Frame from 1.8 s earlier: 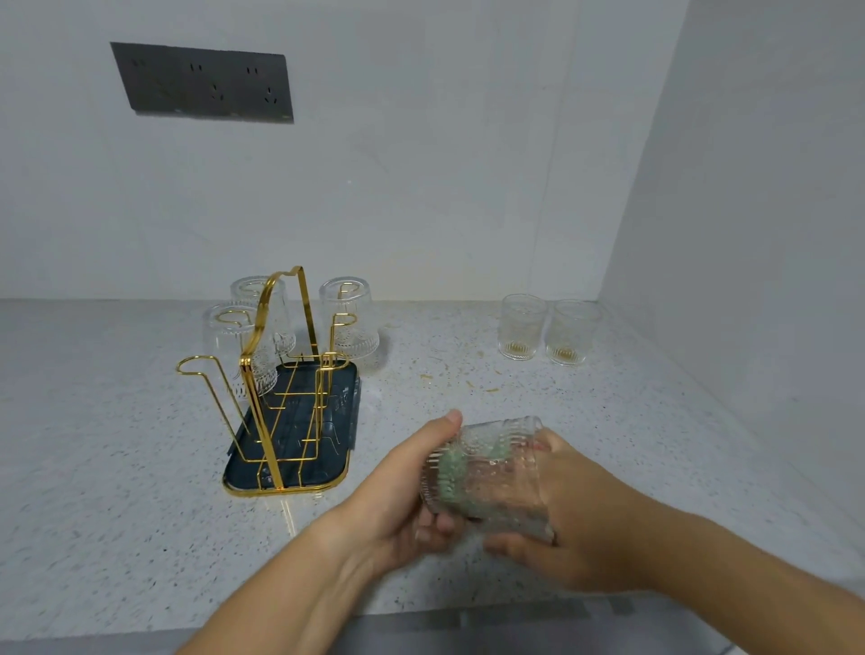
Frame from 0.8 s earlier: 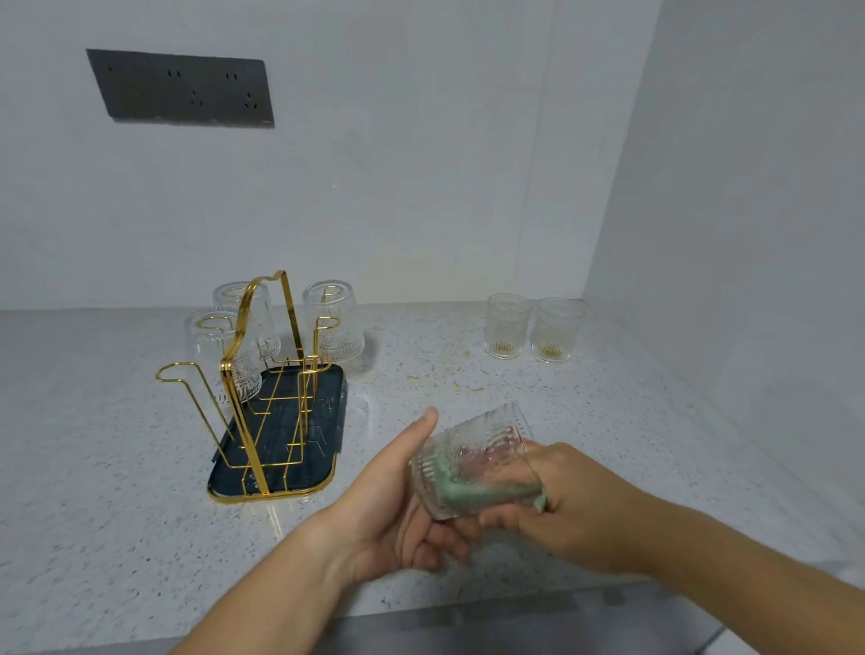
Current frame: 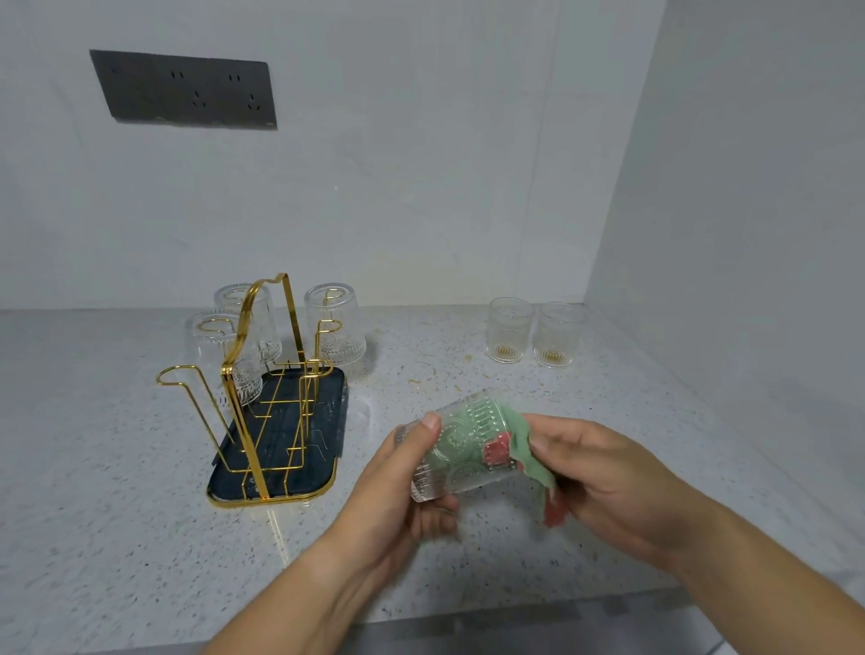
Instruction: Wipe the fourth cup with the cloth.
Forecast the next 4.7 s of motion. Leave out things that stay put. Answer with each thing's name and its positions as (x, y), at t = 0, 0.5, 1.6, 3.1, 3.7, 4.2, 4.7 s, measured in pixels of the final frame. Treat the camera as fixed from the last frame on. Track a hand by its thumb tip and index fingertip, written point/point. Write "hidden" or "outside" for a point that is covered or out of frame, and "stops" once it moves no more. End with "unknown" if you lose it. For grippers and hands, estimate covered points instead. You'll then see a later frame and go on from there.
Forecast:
clear ribbed glass cup: (457, 447) (453, 445) (469, 459) (481, 455) (479, 463) (470, 469) (477, 484)
green and red cloth: (500, 448) (490, 455) (478, 470) (509, 458) (504, 462) (498, 489) (512, 480)
left hand: (444, 424)/(457, 432) (449, 410)/(456, 432) (447, 413)/(491, 457) (473, 416)/(504, 458) (463, 416)/(499, 462) (448, 420)/(502, 492) (459, 457)/(507, 492)
right hand: (517, 440)/(479, 435) (495, 450)/(477, 456) (477, 446)/(462, 469) (517, 425)/(482, 452) (512, 428)/(479, 455) (488, 459)/(468, 479) (519, 452)/(488, 477)

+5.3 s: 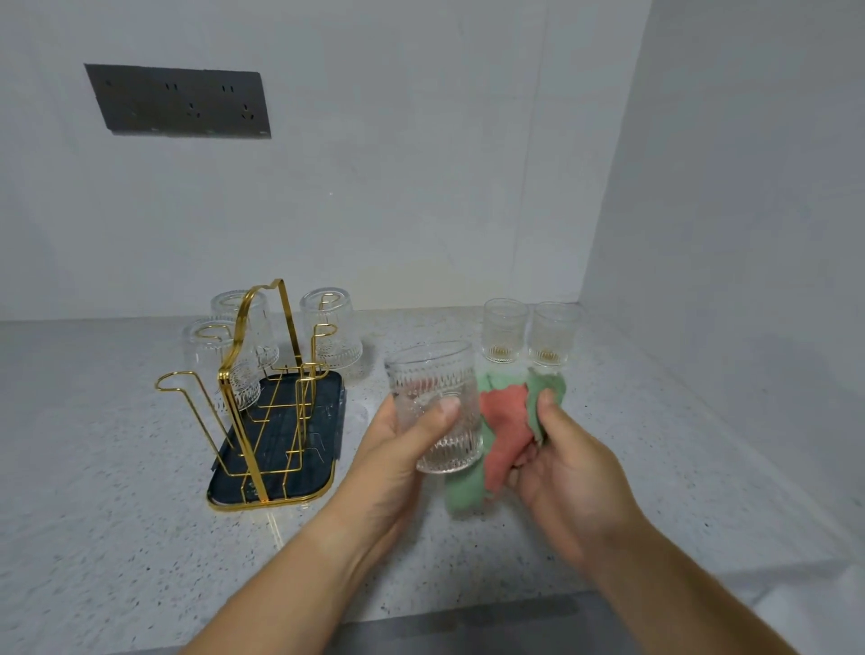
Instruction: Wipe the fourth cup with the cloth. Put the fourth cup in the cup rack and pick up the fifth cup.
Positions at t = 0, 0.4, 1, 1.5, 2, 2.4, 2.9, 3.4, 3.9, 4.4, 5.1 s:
clear ribbed glass cup: (435, 406) (439, 386) (441, 409) (427, 404) (441, 425) (440, 435) (419, 383) (414, 330) (337, 296) (323, 332) (324, 360)
green and red cloth: (504, 432) (495, 416) (499, 417) (479, 473) (538, 455) (528, 481) (515, 475) stops
left hand: (468, 413)/(455, 382) (476, 389)/(453, 364) (484, 422)/(446, 384) (468, 418)/(429, 380) (474, 427)/(447, 396) (469, 444)/(450, 408) (449, 397)/(427, 368) (386, 292)/(357, 245) (330, 262)/(328, 254) (315, 273)/(312, 300) (327, 307)/(310, 321)
right hand: (545, 391)/(475, 405) (505, 379)/(452, 369) (502, 397)/(453, 390) (490, 434)/(456, 431) (529, 459)/(530, 474) (511, 440)/(505, 442) (454, 391)/(404, 392) (438, 293)/(424, 284) (331, 274)/(364, 237) (303, 325)/(336, 265) (297, 357)/(332, 295)

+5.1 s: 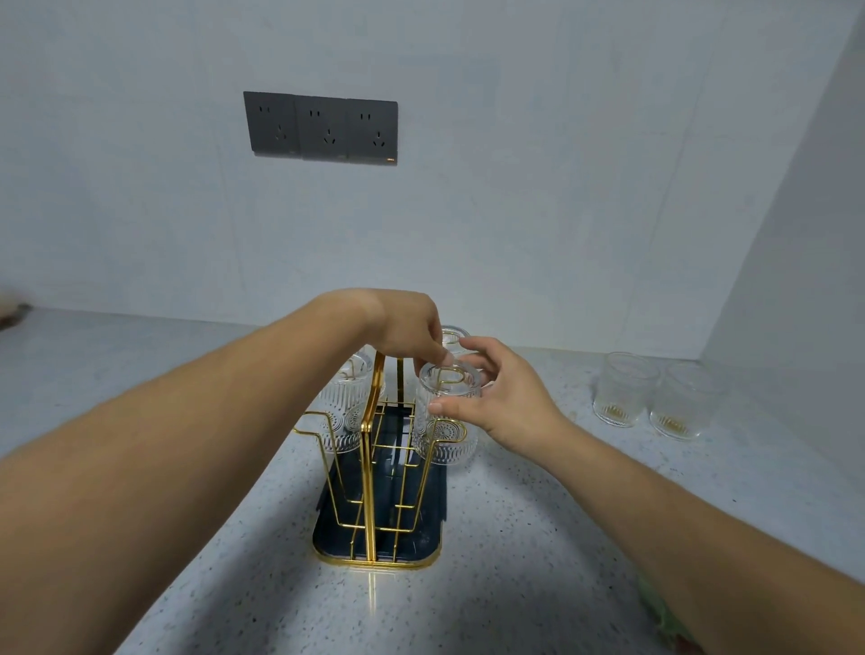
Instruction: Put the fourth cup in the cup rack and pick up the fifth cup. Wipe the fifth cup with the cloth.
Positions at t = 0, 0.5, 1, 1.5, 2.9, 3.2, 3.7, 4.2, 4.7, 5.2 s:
clear ribbed glass cup: (623, 389) (623, 389) (623, 389) (623, 389) (645, 468) (604, 523) (593, 538) hidden hidden hidden
green and red cloth: (668, 619) (668, 619) (668, 619) (668, 619) (668, 619) (731, 608) (729, 563) hidden hidden hidden
left hand: (457, 352)/(433, 363) (466, 340)/(444, 348) (625, 375)/(594, 344) (648, 407)/(589, 372) (663, 476)/(638, 434) (639, 541)/(606, 488) (608, 519)/(601, 502) unknown
right hand: (425, 407)/(459, 338) (455, 406)/(481, 344) (656, 420)/(665, 402) (660, 413)/(674, 392) (710, 466)/(685, 422) (692, 565)/(667, 523) (712, 496)/(670, 486) unknown

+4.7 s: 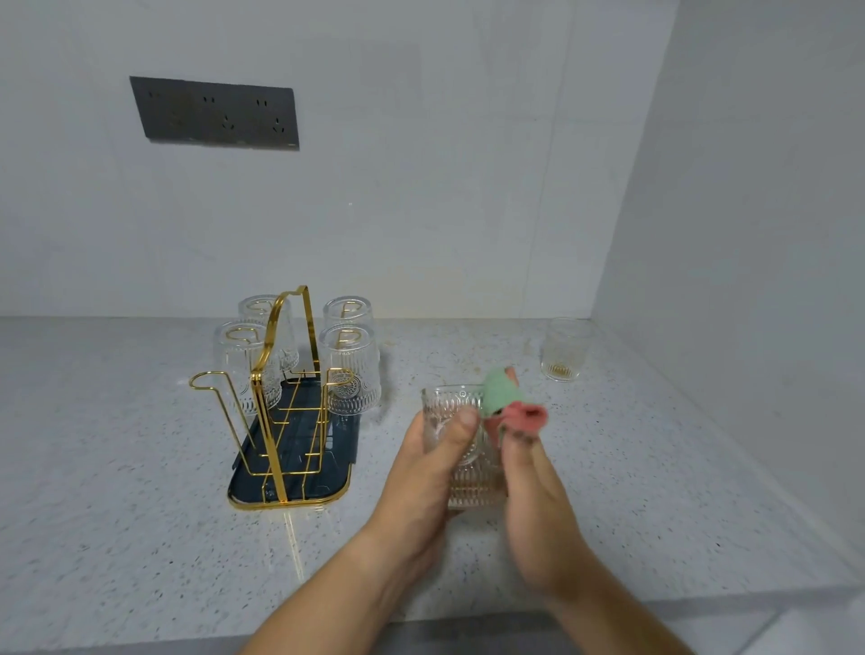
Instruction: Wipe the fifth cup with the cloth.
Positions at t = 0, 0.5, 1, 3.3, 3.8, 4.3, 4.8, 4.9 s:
clear ribbed glass cup: hidden hidden hidden hidden hidden hidden (472, 451) (489, 467)
green and red cloth: hidden hidden hidden hidden hidden hidden (493, 451) (494, 474)

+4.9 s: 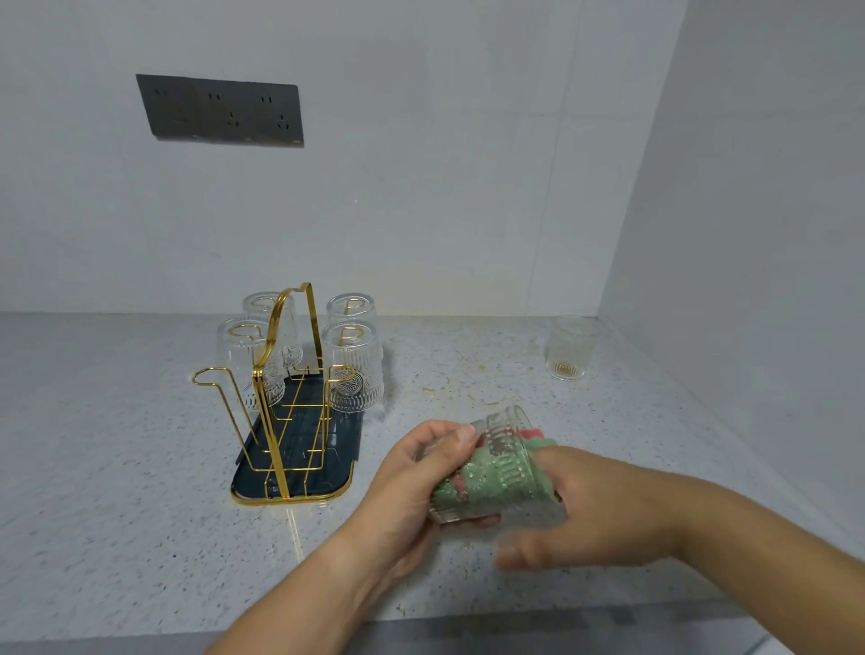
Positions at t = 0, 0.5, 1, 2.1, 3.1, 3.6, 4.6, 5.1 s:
clear ribbed glass cup: (489, 466) (490, 472) (501, 467) (496, 483) (495, 483) (488, 475) (464, 453) (472, 455)
green and red cloth: (495, 473) (513, 481) (507, 476) (493, 479) (499, 497) (497, 488) (513, 447) (491, 458)
left hand: (481, 438)/(477, 447) (506, 467)/(482, 436) (484, 418)/(526, 464) (482, 414)/(494, 484) (475, 416)/(494, 486) (481, 442)/(483, 449) (438, 410)/(465, 440) (457, 409)/(472, 446)
right hand: (486, 555)/(467, 508) (486, 548)/(449, 497) (490, 498)/(458, 495) (480, 541)/(454, 520) (467, 558)/(447, 539) (490, 468)/(461, 499) (526, 457)/(512, 492) (497, 452)/(484, 480)

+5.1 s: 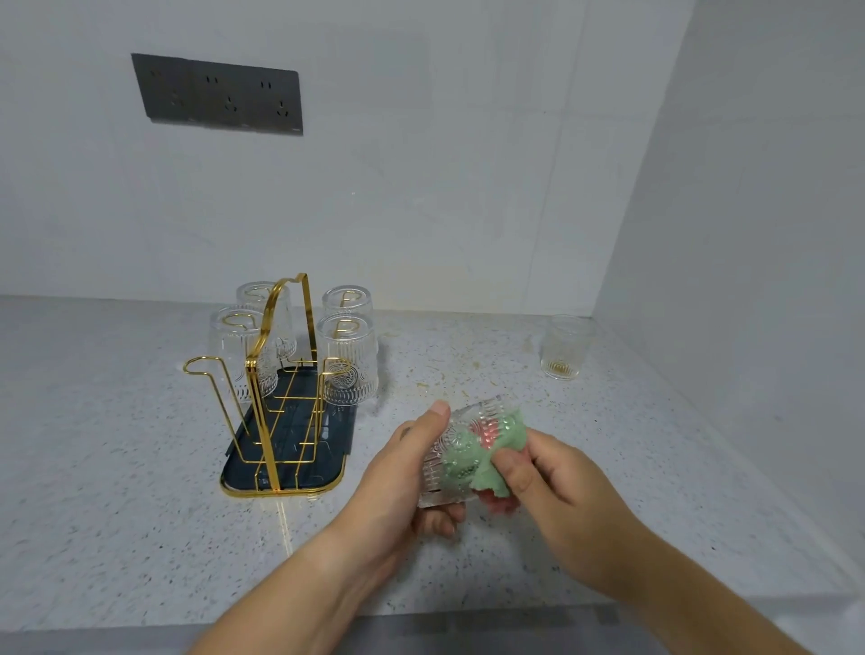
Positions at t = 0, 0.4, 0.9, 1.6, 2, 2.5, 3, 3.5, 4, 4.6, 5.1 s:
clear ribbed glass cup: (466, 451) (461, 441) (478, 451) (494, 439) (488, 455) (486, 454) (496, 445) (499, 457) (489, 468) (502, 470) (494, 464)
green and red cloth: (487, 455) (492, 447) (498, 455) (522, 446) (502, 468) (501, 461) (515, 454) (525, 461) (507, 476) (520, 477) (511, 464)
left hand: (453, 405)/(467, 443) (465, 435)/(442, 422) (473, 404)/(499, 451) (496, 423)/(510, 441) (472, 400)/(512, 480) (473, 410)/(494, 462) (498, 412)/(499, 442) (498, 438)/(485, 438) (486, 430)/(520, 473) (498, 433)/(522, 476) (478, 413)/(531, 501)
right hand: (493, 449)/(480, 477) (499, 385)/(493, 459) (514, 421)/(500, 473) (537, 408)/(527, 474) (508, 464)/(511, 503) (514, 435)/(501, 494) (540, 409)/(517, 487) (548, 401)/(530, 488) (533, 434)/(514, 493) (537, 438)/(528, 498) (525, 448)/(522, 488)

